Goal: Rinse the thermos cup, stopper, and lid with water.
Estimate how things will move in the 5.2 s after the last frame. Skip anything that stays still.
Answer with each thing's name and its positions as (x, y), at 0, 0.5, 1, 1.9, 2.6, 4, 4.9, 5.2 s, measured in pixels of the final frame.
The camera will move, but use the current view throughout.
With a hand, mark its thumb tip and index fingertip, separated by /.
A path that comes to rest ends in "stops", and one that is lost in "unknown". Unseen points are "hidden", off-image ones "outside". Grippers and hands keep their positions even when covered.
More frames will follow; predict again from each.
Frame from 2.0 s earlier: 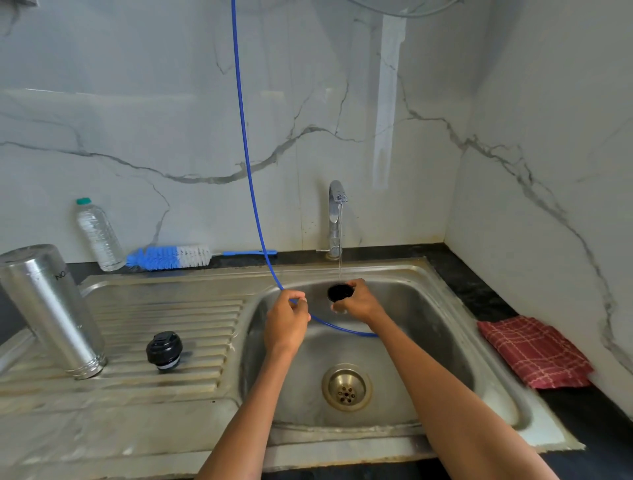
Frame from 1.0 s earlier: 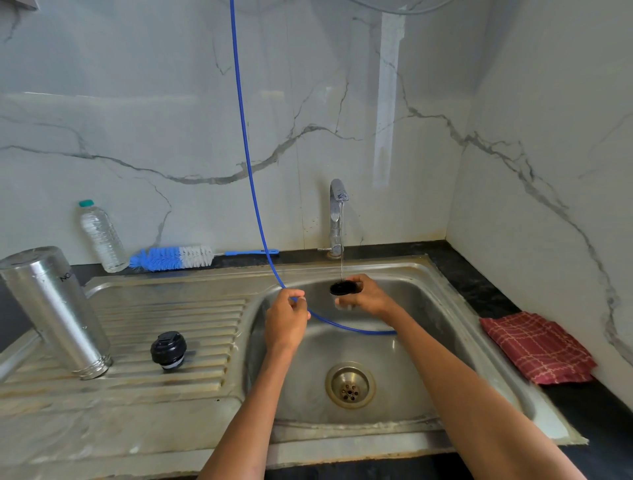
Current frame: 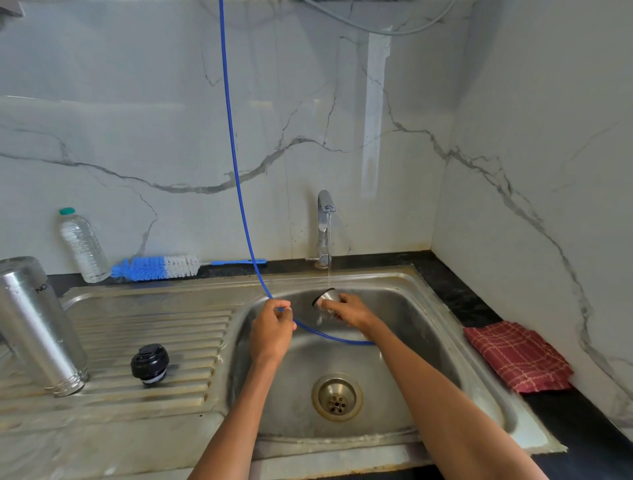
small steel thermos cup lid: (327, 300) (331, 285) (331, 283) (339, 279) (336, 288) (337, 296) (332, 310) (329, 296)
left hand: (284, 310)/(289, 305) (283, 311)/(288, 306) (284, 309)/(288, 304) (284, 310)/(289, 306) (285, 310)/(292, 307) (303, 310)/(310, 310) (321, 294)/(321, 301) (316, 285)/(316, 297)
right hand: (319, 304)/(325, 303) (328, 302)/(335, 273) (323, 281)/(330, 280) (329, 292)/(346, 268) (325, 295)/(339, 277) (340, 277)/(337, 293) (328, 303)/(332, 291) (326, 303)/(331, 288)

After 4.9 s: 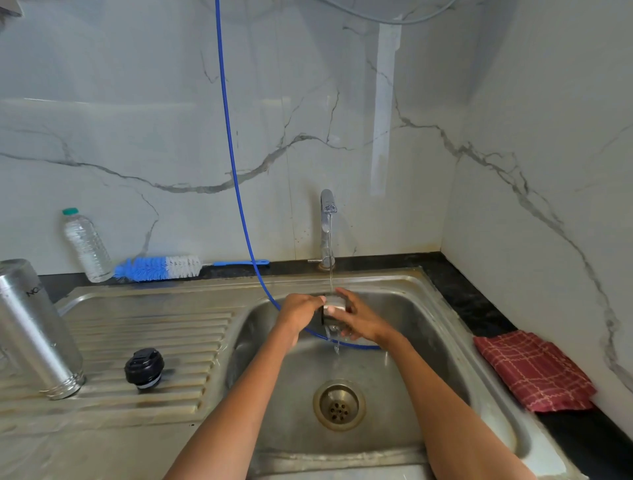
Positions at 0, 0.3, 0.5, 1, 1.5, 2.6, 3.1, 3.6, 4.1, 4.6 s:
small steel thermos cup lid: (333, 315) (331, 300) (337, 297) (333, 301) (330, 304) (310, 319) (318, 308) (290, 309) (278, 287) (284, 294)
chrome tap lever: (315, 261) (315, 261) (315, 261) (315, 261) (315, 261) (315, 261) (315, 261) (315, 261) (316, 261) (327, 254)
left hand: (323, 298)/(322, 305) (318, 289)/(317, 301) (322, 291)/(322, 300) (321, 296)/(321, 303) (302, 313)/(304, 314) (291, 314)/(286, 313) (326, 310)/(310, 309) (291, 303)/(282, 308) (279, 283)/(269, 290) (281, 289)/(271, 296)
right hand: (329, 307)/(334, 295) (327, 308)/(333, 292) (337, 286)/(338, 303) (323, 312)/(331, 283) (316, 313)/(328, 304) (302, 336)/(316, 310) (308, 325)/(326, 293) (345, 296)/(339, 296) (320, 264)/(321, 256) (325, 248)/(326, 254)

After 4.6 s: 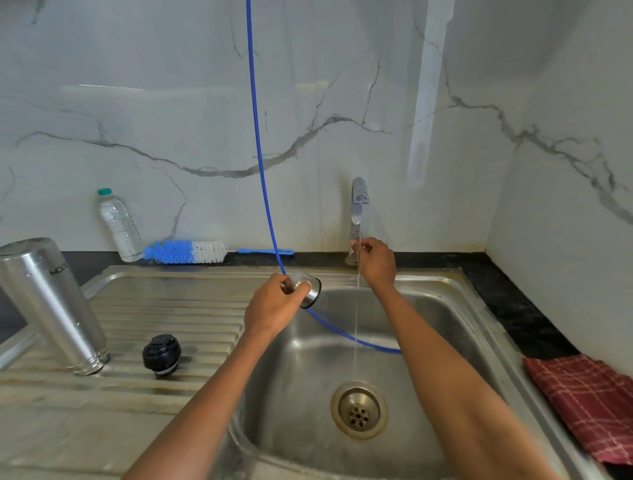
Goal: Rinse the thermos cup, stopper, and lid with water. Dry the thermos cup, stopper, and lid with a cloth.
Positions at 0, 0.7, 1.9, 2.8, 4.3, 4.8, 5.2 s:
small steel thermos cup lid: (306, 290) (217, 296) (201, 322) stops
steel thermos flask: (55, 307) (55, 307) (55, 307) (60, 306) (420, 328) (373, 311) (330, 327)
red checked cloth: (587, 405) (587, 405) (587, 405) hidden (614, 412) (560, 332) (452, 342)
left hand: (304, 284)/(293, 290) (229, 289)/(210, 293) (216, 309)/(189, 284) (86, 311)/(42, 307) (454, 355)/(405, 316) (401, 319)/(360, 297) (356, 325)/(334, 319)
right hand: (353, 241)/(355, 248) (288, 324)/(295, 330) (242, 334)/(247, 341) (191, 354)/(200, 368) (572, 413)/(575, 398) (612, 334)/(585, 330) (458, 339)/(460, 325)

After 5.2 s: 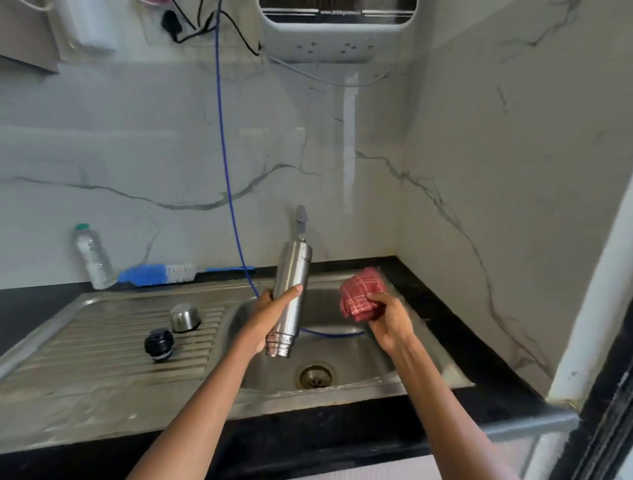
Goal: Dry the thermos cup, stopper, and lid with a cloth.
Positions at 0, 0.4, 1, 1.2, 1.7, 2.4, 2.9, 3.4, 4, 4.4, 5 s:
steel thermos flask: (289, 297) (280, 302) (272, 310) (273, 302) (264, 283) (262, 278) (245, 281) (232, 281) (241, 288) (243, 291) (245, 297)
red checked cloth: (362, 295) (316, 269) (285, 269) (281, 274) (281, 280) (279, 286) (277, 314) (272, 309) (288, 299) (290, 314) (253, 315)
left hand: (305, 287)/(291, 296) (286, 292)/(284, 307) (283, 305)/(275, 285) (288, 308)/(265, 273) (268, 283)/(260, 271) (260, 274)/(261, 271) (249, 273)/(264, 282) (244, 273)/(251, 280) (243, 268)/(251, 283) (240, 268)/(248, 283) (215, 284)/(258, 293)
right hand: (367, 295)/(369, 290) (308, 282)/(311, 258) (271, 292)/(270, 266) (270, 284)/(267, 265) (270, 295)/(282, 265) (260, 299)/(271, 269) (270, 312)/(264, 296) (277, 308)/(268, 291) (272, 314)/(274, 286) (293, 291)/(277, 288) (245, 335)/(235, 304)

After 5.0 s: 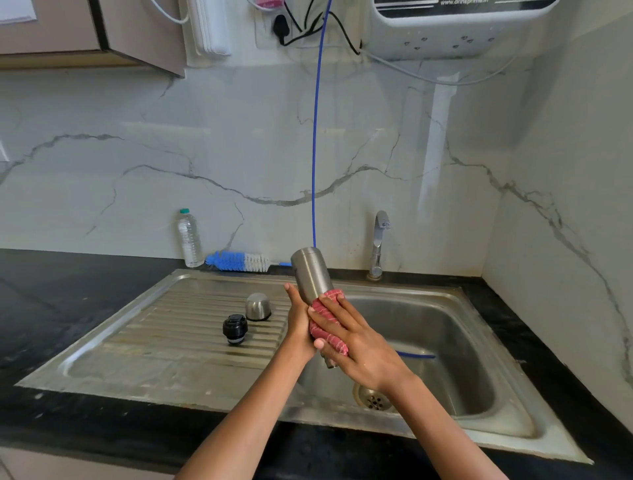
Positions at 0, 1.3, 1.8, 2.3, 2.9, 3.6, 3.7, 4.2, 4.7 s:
steel thermos flask: (318, 299) (328, 300) (324, 299) (318, 308) (298, 304) (291, 294) (297, 296) (307, 287) (306, 287)
red checked cloth: (327, 321) (334, 292) (337, 271) (329, 276) (322, 327) (329, 328) (347, 337) (357, 324) (356, 333)
left hand: (293, 282)/(332, 297) (319, 272)/(338, 284) (311, 274)/(332, 286) (313, 279)/(334, 296) (296, 275)/(317, 297) (300, 272)/(299, 289) (300, 271)/(300, 289) (301, 273)/(305, 282) (302, 275)/(319, 284)
right hand: (319, 340)/(312, 306) (325, 300)/(331, 270) (325, 275)/(327, 252) (319, 282)/(322, 257) (309, 319)/(302, 300) (331, 326)/(323, 310) (349, 309)/(336, 302) (345, 317)/(343, 295) (335, 319)/(342, 306)

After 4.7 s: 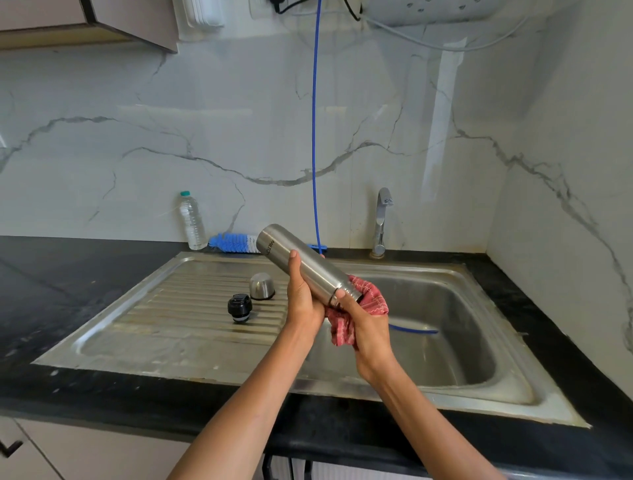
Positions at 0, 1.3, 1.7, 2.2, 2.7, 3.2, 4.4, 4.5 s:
steel thermos flask: (308, 265) (319, 269) (328, 274) (326, 264) (326, 265) (331, 300) (324, 290) (325, 285)
red checked cloth: (358, 309) (364, 279) (340, 260) (352, 276) (368, 283) (350, 276) (363, 277) (363, 280)
left hand: (304, 253)/(321, 262) (313, 257)/(316, 262) (327, 262)/(332, 264) (309, 253)/(335, 262) (311, 257)/(324, 274) (336, 257)/(354, 276) (321, 256)/(339, 281) (315, 258)/(328, 276)
right hand: (337, 296)/(344, 283) (342, 286)/(353, 259) (333, 252)/(338, 253) (328, 295)/(354, 261) (396, 265)/(368, 263) (351, 247)/(332, 254) (363, 249)/(355, 260) (356, 256)/(351, 253)

